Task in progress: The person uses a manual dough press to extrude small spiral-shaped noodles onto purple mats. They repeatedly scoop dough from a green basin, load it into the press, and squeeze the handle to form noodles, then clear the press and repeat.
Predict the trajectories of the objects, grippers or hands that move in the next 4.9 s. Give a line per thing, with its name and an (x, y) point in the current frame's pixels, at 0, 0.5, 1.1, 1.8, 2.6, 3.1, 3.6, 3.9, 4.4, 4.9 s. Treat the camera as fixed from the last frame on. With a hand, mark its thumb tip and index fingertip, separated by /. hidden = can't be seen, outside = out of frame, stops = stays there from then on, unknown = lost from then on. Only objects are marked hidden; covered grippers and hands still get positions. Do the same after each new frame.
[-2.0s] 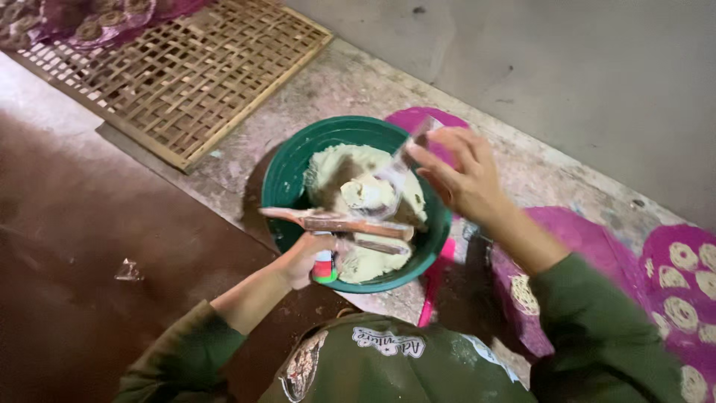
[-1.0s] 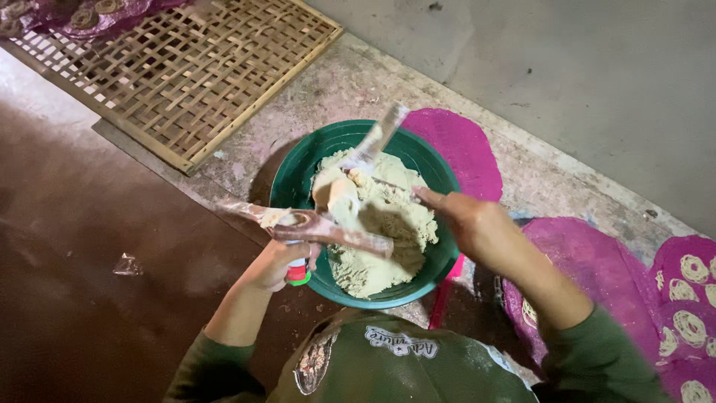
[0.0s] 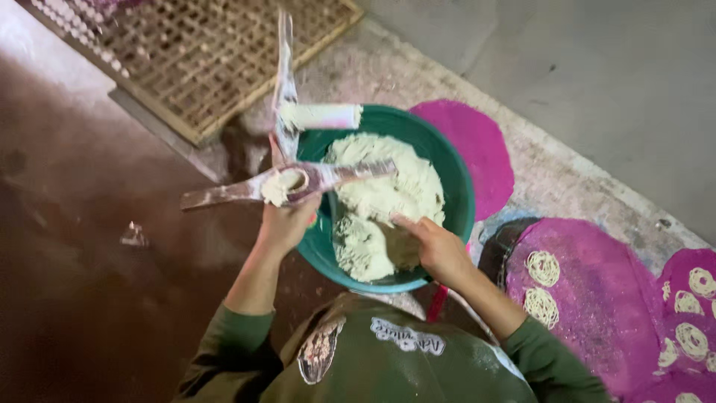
wooden dough press: (291, 177) (295, 192) (299, 195) (354, 223) (323, 182) (331, 180) (353, 221) (353, 216) (353, 216) (330, 186)
dough-covered knife: (389, 222) (366, 222) (400, 283) (383, 233) (376, 233) (380, 221) (370, 227) (369, 222) (366, 214) (364, 219)
left hand: (320, 197)/(317, 183) (322, 195)/(280, 155) (323, 199)/(296, 163) (360, 240)/(360, 209) (334, 197)/(322, 161) (336, 192)/(304, 146) (370, 245)/(364, 200) (363, 232)/(362, 188) (365, 237)/(363, 191) (338, 205)/(326, 171)
right hand: (417, 240)/(397, 218) (388, 234)/(371, 216) (415, 301)/(384, 272) (408, 250)/(397, 238) (373, 247)/(360, 215) (388, 248)/(373, 219) (394, 249)/(387, 239) (393, 245)/(394, 235) (388, 242)/(385, 227) (380, 251)/(366, 223)

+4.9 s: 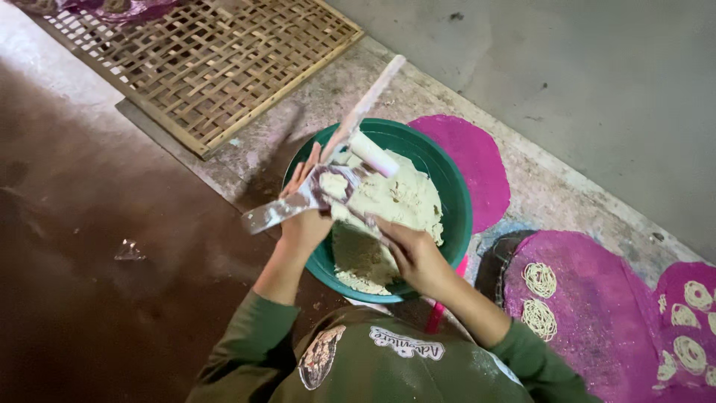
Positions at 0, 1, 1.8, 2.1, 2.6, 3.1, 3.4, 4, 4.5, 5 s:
wooden dough press: (333, 179) (513, 296) (652, 368) outside (659, 378) (641, 354) (649, 329) (626, 306) (635, 306) (634, 312)
dough-covered knife: (364, 222) hidden (358, 258) stops
round purple mesh mat: (582, 311) (582, 311) (582, 311) (579, 321) (566, 314) (567, 308) stops
left hand: (341, 198)/(330, 164) (464, 331)/(482, 307) (632, 356)/(654, 332) (562, 257)/(559, 253) (533, 344)/(529, 319) (606, 260)/(656, 263) (609, 253)/(625, 246) (582, 223)/(596, 230) (600, 221)/(616, 229) (560, 286)/(564, 273)
right hand: (382, 242)/(369, 214) (664, 299)/(576, 213) outside outside outside (685, 400)/(609, 398) (697, 372)/(639, 396) (662, 343)/(631, 369) (666, 344)/(637, 363) (669, 350)/(635, 356)

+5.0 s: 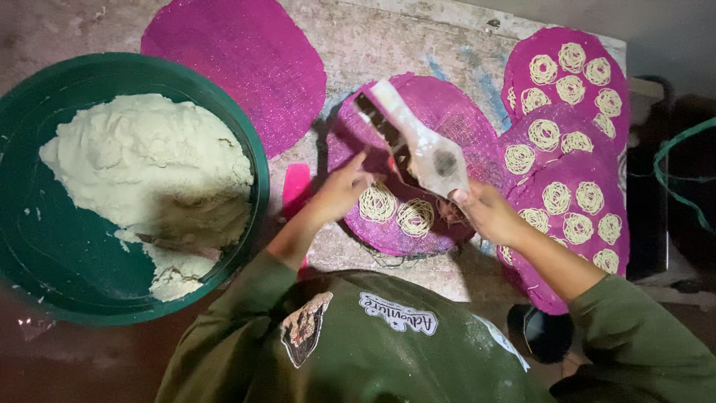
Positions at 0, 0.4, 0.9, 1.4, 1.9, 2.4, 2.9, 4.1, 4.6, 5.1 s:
wooden dough press: (427, 163) (401, 169) (377, 127) (386, 120) (403, 114) (447, 130) (453, 156) (483, 137) (433, 121) (413, 82)
left hand: (362, 170)/(367, 149) (312, 111)/(359, 83) (285, 66)/(303, 76) (294, 60)/(312, 69) (343, 84)/(365, 96) (361, 107)/(372, 84) (377, 74)/(394, 97) (426, 125)/(428, 129) (349, 40)/(387, 43) (319, 20)/(345, 43)
right hand: (457, 193)/(444, 204) (448, 185)/(432, 216) (414, 139)/(421, 175) (421, 133)/(431, 165) (437, 132)/(432, 144) (486, 157)/(465, 178) (483, 176)/(482, 203) (514, 162)/(501, 169) (471, 136)/(463, 170) (440, 95)/(444, 111)

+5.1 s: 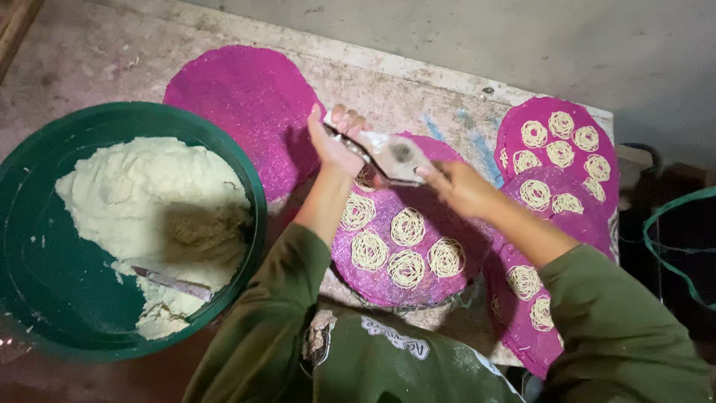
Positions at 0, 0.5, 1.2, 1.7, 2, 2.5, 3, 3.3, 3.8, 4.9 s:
wooden dough press: (394, 157) (402, 147) (436, 130) (486, 199) (514, 242) outside outside outside outside outside
left hand: (311, 100)/(333, 121) (326, 91)/(343, 108) (366, 160)/(369, 144) (374, 186)/(395, 162) (365, 186)/(378, 150) outside outside/(46, 399) outside/(39, 380) outside outside
right hand: (418, 171)/(425, 182) (426, 160)/(433, 165) (460, 155)/(455, 174) (509, 236)/(478, 232) (532, 291)/(497, 269) outside outside (10, 324)/outside outside (145, 297)/(164, 298)

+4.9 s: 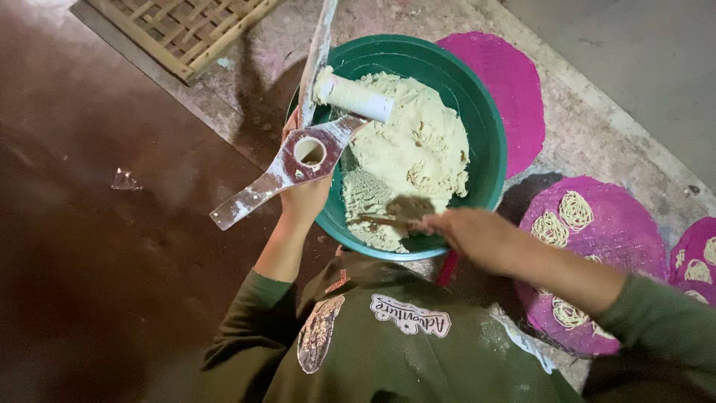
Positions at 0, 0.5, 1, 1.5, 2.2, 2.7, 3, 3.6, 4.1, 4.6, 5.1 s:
wooden dough press: (312, 146) (314, 150) (317, 150) (368, 180) (387, 177) (385, 173) (368, 175) (378, 174) (356, 140) (471, 228) outside
dough-covered knife: (392, 223) (402, 236) (416, 243) (448, 193) (438, 187) (429, 182) (423, 179) (392, 177) (385, 176) (393, 203) (400, 228)
left hand: (336, 146)/(307, 110) (340, 151)/(315, 118) (342, 151)/(315, 116) (382, 195)/(378, 147) (401, 195)/(407, 152) (405, 201)/(406, 153) (384, 188)/(388, 141) (388, 187)/(395, 142) (360, 156)/(348, 112) (432, 258)/(452, 230) outside
right hand: (447, 230)/(446, 238) (445, 253)/(405, 240) (444, 274)/(418, 246) (490, 212)/(475, 203) (444, 214)/(437, 204) (447, 210)/(443, 196) (512, 215)/(500, 201) (454, 214)/(448, 197) (406, 207)/(399, 177) (534, 246)/(532, 198) outside

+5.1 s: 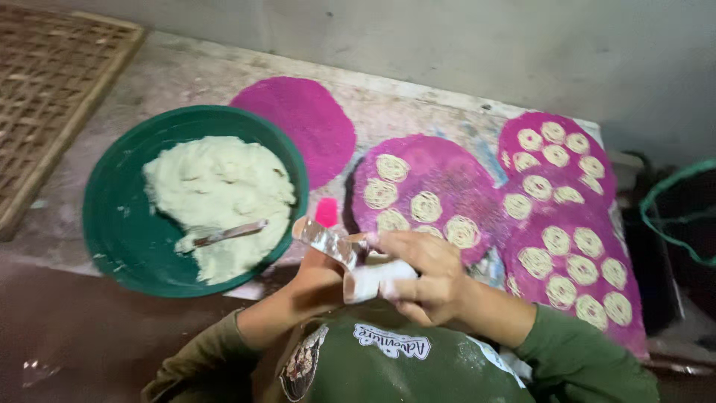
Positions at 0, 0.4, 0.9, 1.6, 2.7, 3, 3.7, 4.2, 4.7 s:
wooden dough press: (358, 266) (446, 234) (584, 196) (480, 239) (478, 222) (486, 213) (508, 219) (484, 182) (485, 175)
left hand: (380, 287)/(382, 247) (423, 241)/(416, 208) (370, 232)/(357, 206) (427, 156)/(474, 148) (430, 154)/(438, 158) (440, 146)/(454, 148) (439, 217)/(444, 204) (430, 114)/(445, 127) (428, 108)/(445, 123)
right hand: (396, 295)/(392, 280) (485, 295)/(444, 246) (564, 251)/(540, 213) (528, 257)/(485, 276) (506, 243)/(501, 284) (516, 235)/(511, 260) (539, 239)/(515, 262) (513, 202)/(507, 227) (512, 188)/(509, 219)

